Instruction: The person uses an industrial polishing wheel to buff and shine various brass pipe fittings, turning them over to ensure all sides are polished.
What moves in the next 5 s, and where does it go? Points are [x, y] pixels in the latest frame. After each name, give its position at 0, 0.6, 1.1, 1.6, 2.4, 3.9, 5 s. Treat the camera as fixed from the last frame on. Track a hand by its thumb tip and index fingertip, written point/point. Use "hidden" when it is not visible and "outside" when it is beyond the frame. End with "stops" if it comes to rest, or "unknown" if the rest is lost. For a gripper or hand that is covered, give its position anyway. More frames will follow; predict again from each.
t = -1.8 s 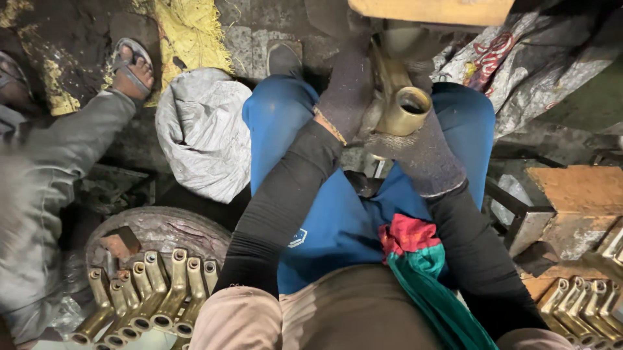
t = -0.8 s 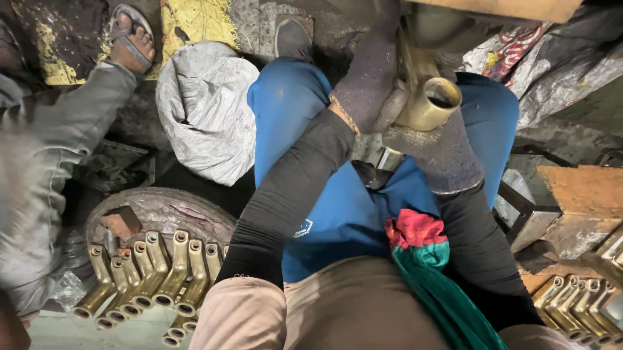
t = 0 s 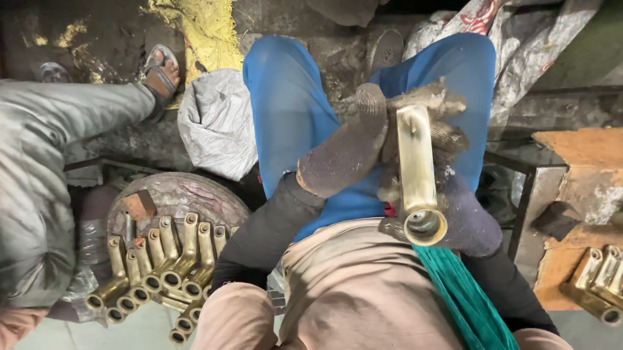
angled brass pipe fitting: [418, 170] [409, 153] [364, 55] [377, 44] [383, 40] [373, 30] [436, 150]
left hand: [384, 133]/[389, 94] [386, 122]/[386, 79] [330, 9]/[376, 16] [348, 1]/[371, 6] outside/[390, 5] [369, 17]/outside [364, 97]/[390, 80]
right hand: [393, 233]/[404, 172] [384, 209]/[393, 168] [346, 107]/[349, 87] [355, 97]/[372, 56] [369, 79]/[369, 59] [347, 66]/[360, 30] [415, 185]/[409, 151]

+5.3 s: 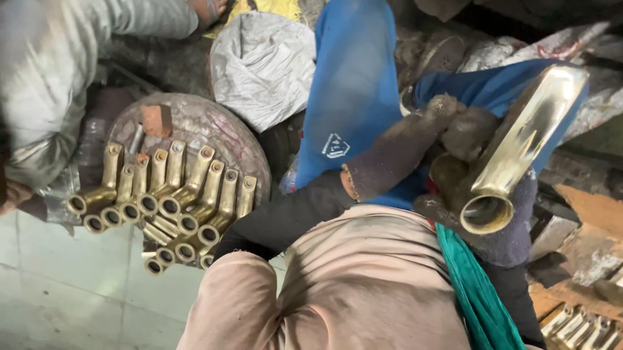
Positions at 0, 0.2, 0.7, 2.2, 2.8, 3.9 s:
angled brass pipe fitting: [521, 146] [508, 127] [489, 130] [458, 125] [470, 124] [463, 123]
left hand: [437, 102]/[461, 109] [430, 106]/[437, 123] [430, 99]/[465, 119] [403, 129]/[420, 103] [416, 115]/[438, 91] [407, 118]/[432, 90]
right hand: [423, 214]/[470, 158] [419, 202]/[481, 151] [468, 171]/[472, 144] [427, 166]/[451, 124] [469, 145]/[444, 138] [431, 168]/[446, 140]

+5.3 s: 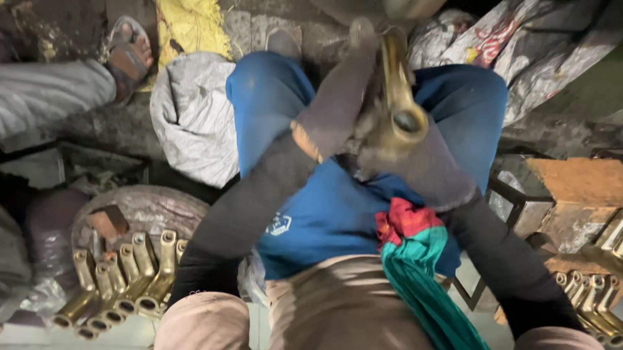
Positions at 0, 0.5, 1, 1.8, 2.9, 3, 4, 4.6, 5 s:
angled brass pipe fitting: [398, 92] [396, 27] [390, 31] [441, 213] [461, 208] [457, 208] [446, 206] [440, 206] [440, 203]
left hand: [367, 31]/[397, 32] outside outside [364, 198]/[384, 163] [379, 194]/[394, 164] [376, 191]/[393, 163] [367, 178]/[387, 162] stops
right hand: [361, 161]/[366, 121] [363, 65]/[382, 24] [369, 71]/[375, 45] [416, 254]/[414, 207] [421, 238]/[440, 201] [422, 239]/[444, 204] [420, 246]/[440, 211] [411, 251]/[427, 216] [407, 256]/[422, 223]

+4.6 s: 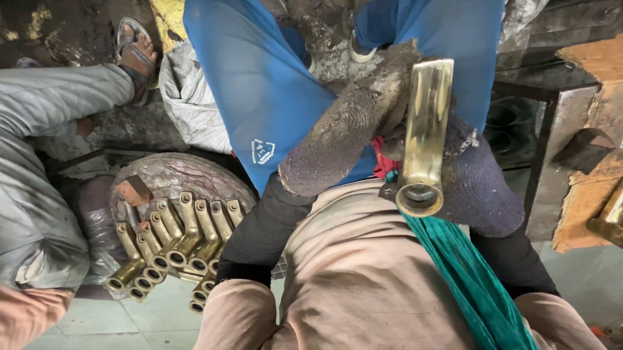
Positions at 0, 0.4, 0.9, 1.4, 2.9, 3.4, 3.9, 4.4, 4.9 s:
angled brass pipe fitting: [426, 134] [423, 130] [425, 128] [449, 97] [289, 15] [291, 13] [298, 11] [302, 21] [303, 37]
left hand: [352, 136]/[365, 110] [347, 129]/[359, 103] [358, 123]/[373, 97] [338, 96]/[340, 71] [287, 86]/[322, 99] [289, 85]/[326, 105] [313, 117]/[310, 75] [286, 96]/[328, 110] [310, 112]/[322, 84]
right hand: [400, 184]/[406, 141] [396, 190]/[402, 150] [383, 202]/[396, 148] [371, 173]/[387, 127] [285, 144]/[286, 74] [290, 143]/[290, 67] [297, 135]/[297, 62] [297, 140]/[298, 69] [292, 158]/[291, 92]

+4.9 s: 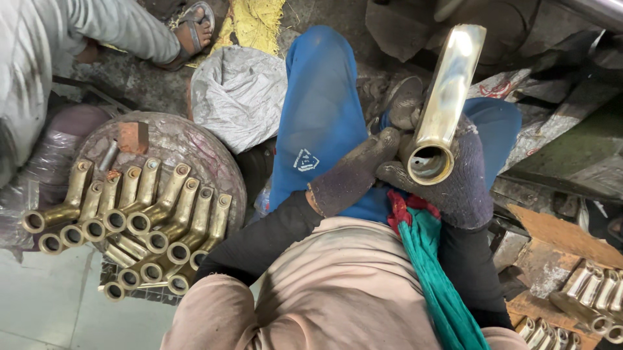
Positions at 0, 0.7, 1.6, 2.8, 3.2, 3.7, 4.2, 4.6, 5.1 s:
angled brass pipe fitting: [448, 100] [459, 109] [447, 150] [435, 97] [428, 59] [409, 51] [422, 60] [438, 177] [423, 173]
left hand: [383, 153]/[398, 139] [380, 158]/[395, 142] [421, 172]/[435, 119] [425, 123]/[417, 79] [396, 62]/[398, 60] [405, 60]/[400, 29] [418, 64]/[414, 68] [411, 191]/[418, 144] [385, 202]/[384, 151]
right hand: [379, 176]/[407, 130] [383, 178]/[416, 135] [407, 190]/[425, 162] [458, 127]/[452, 133] [461, 64]/[463, 61] [450, 69]/[448, 64] [471, 53]/[459, 55] [484, 173]/[509, 163] [490, 148]/[482, 135]

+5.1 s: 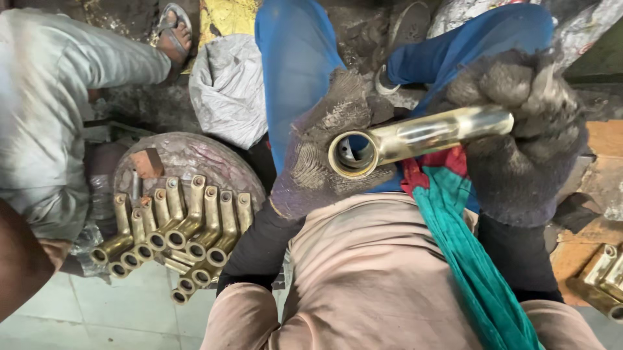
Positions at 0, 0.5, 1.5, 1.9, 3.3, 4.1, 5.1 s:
angled brass pipe fitting: [414, 137] [397, 119] [398, 115] [428, 103] [415, 98] [371, 103] [231, 130]
left hand: [386, 175]/[370, 122] [396, 168]/[363, 135] [417, 170]/[370, 128] [444, 164]/[410, 122] [428, 164]/[396, 113] [367, 134]/[324, 82] [218, 144]/[213, 152]
right hand: [478, 93]/[471, 76] [392, 75]/[431, 4] [397, 78]/[426, 11] [433, 68]/[461, 27] [416, 58]/[444, 26] [386, 128]/[397, 108] [412, 139]/[419, 124]

